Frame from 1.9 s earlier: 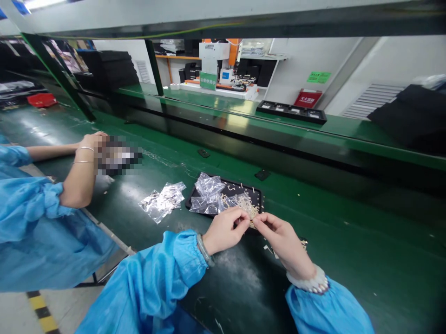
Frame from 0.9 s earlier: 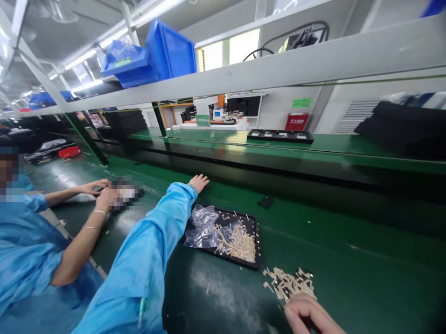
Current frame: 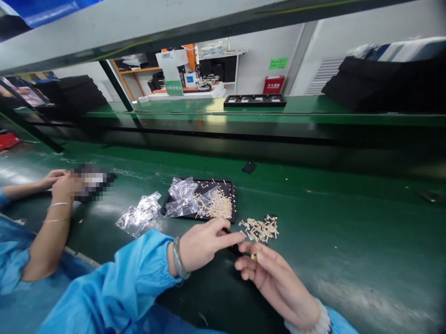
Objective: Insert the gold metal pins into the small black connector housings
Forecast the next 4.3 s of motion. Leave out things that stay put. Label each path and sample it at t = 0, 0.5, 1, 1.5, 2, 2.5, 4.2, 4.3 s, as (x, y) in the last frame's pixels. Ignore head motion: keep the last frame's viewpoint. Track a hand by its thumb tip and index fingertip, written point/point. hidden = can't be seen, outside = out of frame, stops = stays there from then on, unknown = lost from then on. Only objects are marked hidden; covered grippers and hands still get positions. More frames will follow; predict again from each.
flat black connector housing: (233, 244) (231, 240) (225, 240) (224, 240) (225, 240) (226, 238) (220, 245) (220, 245)
small gold metal pin: (254, 257) (243, 254) (232, 259) stops
left hand: (224, 239)/(242, 236) (232, 222)/(232, 225) (230, 223)/(228, 228) (229, 223)/(227, 228) (230, 224)/(229, 230) (225, 218)/(227, 228) (211, 233)/(217, 239) (211, 233)/(217, 239)
right hand: (257, 251)/(252, 253) (247, 252)/(250, 268) (235, 258)/(238, 271) (235, 257)/(238, 270) (236, 259)/(238, 272) (238, 256)/(240, 270) (239, 267)/(236, 269) (239, 267)/(235, 270)

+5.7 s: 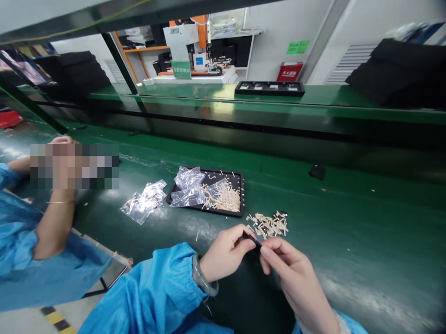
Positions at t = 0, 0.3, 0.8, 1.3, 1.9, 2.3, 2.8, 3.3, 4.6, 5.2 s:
flat black connector housing: (252, 239) (253, 240) (255, 240) (254, 242) (256, 238) (291, 170) (297, 170) stops
small gold metal pin: hidden hidden hidden hidden hidden hidden hidden (279, 221) (246, 218) (229, 206)
left hand: (254, 241)/(258, 244) (252, 241)/(258, 245) (248, 241)/(256, 246) (247, 242)/(254, 247) (246, 240)/(258, 241) (244, 234)/(252, 220) (241, 231)/(243, 234) (248, 234)/(246, 233) (240, 217)/(242, 221) (223, 208)/(230, 209)
right hand: (263, 247)/(262, 253) (262, 247)/(263, 255) (259, 247)/(261, 257) (258, 249)/(262, 258) (263, 242)/(252, 242) (283, 191)/(279, 184) (294, 218)/(288, 215) (283, 228)/(276, 224) (250, 223)/(249, 218) (233, 210)/(228, 209)

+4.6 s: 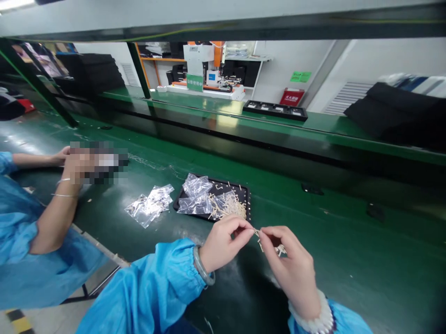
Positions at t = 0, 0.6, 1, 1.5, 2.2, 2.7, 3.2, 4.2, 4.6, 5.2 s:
small gold metal pin: (257, 232) (241, 218) (243, 206) (238, 211) (239, 213) hidden hidden hidden hidden hidden
left hand: (252, 231)/(253, 235) (235, 220)/(242, 222) (232, 205)/(232, 213) (236, 211)/(237, 214) (236, 217)/(241, 217) (233, 212)/(235, 216) (235, 215)/(239, 219) (239, 218)/(239, 220) stops
right hand: (261, 238)/(259, 232) (245, 222)/(240, 221) (248, 207)/(248, 208) (243, 217)/(240, 214) (244, 218)/(240, 216) (254, 207)/(253, 210) (247, 210)/(243, 211) (256, 229)/(253, 226) stops

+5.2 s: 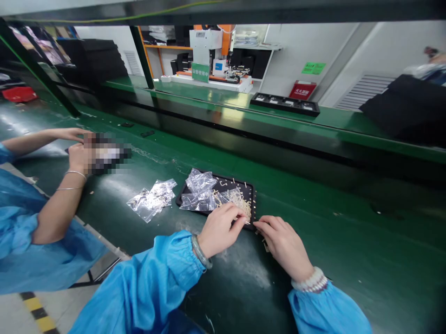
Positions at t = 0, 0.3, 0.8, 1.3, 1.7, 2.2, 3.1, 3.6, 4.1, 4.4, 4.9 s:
small gold metal pin: hidden hidden (258, 232) (264, 243) (264, 244) (260, 236) (248, 214) (243, 204) (244, 210) (244, 212) (243, 215)
left hand: (245, 218)/(246, 220) (245, 218)/(245, 221) (246, 218)/(247, 221) (257, 246)/(261, 241) (260, 244)/(261, 249) (256, 233)/(260, 238) (235, 206)/(237, 212) (236, 205)/(236, 211) (242, 211)/(244, 215) (241, 215)/(245, 215) (242, 217)/(243, 219)
right hand: (262, 228)/(255, 225) (268, 227)/(262, 222) (265, 234)/(263, 236) (270, 247)/(268, 249) (269, 247)/(267, 253) (267, 244)/(262, 240) (255, 209)/(253, 212) (250, 208)/(247, 206) (249, 216)/(246, 213) (248, 217)/(245, 215) (248, 218)/(244, 219)

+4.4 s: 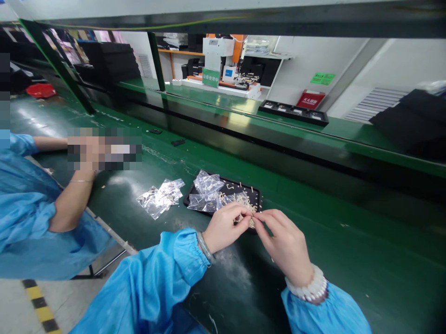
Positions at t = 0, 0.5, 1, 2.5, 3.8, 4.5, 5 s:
left hand: (249, 218)/(253, 218) (250, 220)/(250, 222) (248, 216)/(251, 219) (249, 217)/(252, 221) (251, 221)/(252, 223) (251, 222)/(252, 224) (262, 247)/(262, 249)
right hand: (257, 220)/(253, 219) (256, 222)/(252, 222) (256, 220)/(252, 219) (260, 219)/(254, 218) (264, 238)/(260, 236) (281, 240)/(277, 235) (284, 256)/(276, 247)

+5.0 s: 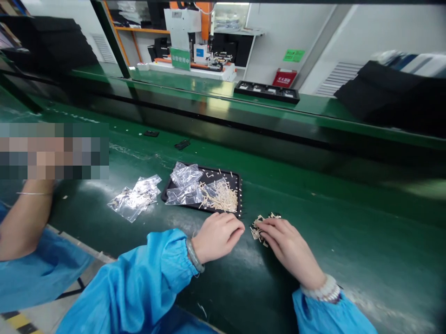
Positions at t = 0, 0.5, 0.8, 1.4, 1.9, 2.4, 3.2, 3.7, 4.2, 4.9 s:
small gold metal pin: hidden hidden (253, 239) (252, 236) (250, 241) (250, 240) (244, 223) (234, 210) (229, 194) (227, 201)
left hand: (242, 230)/(243, 232) (248, 243)/(248, 245) (249, 242)/(254, 232) (247, 236)/(250, 239) (247, 237)/(246, 240) (246, 243)/(249, 245) (240, 224)/(244, 226) (229, 214)/(237, 215) (223, 197)/(223, 200) (225, 202)/(230, 202)
right hand: (264, 233)/(256, 226) (270, 232)/(269, 236) (266, 237)/(264, 243) (274, 233)/(267, 230) (273, 233)/(264, 230) (255, 241)/(253, 246) (249, 230)/(245, 225) (239, 214)/(234, 214) (239, 196)/(234, 193) (232, 205)/(228, 203)

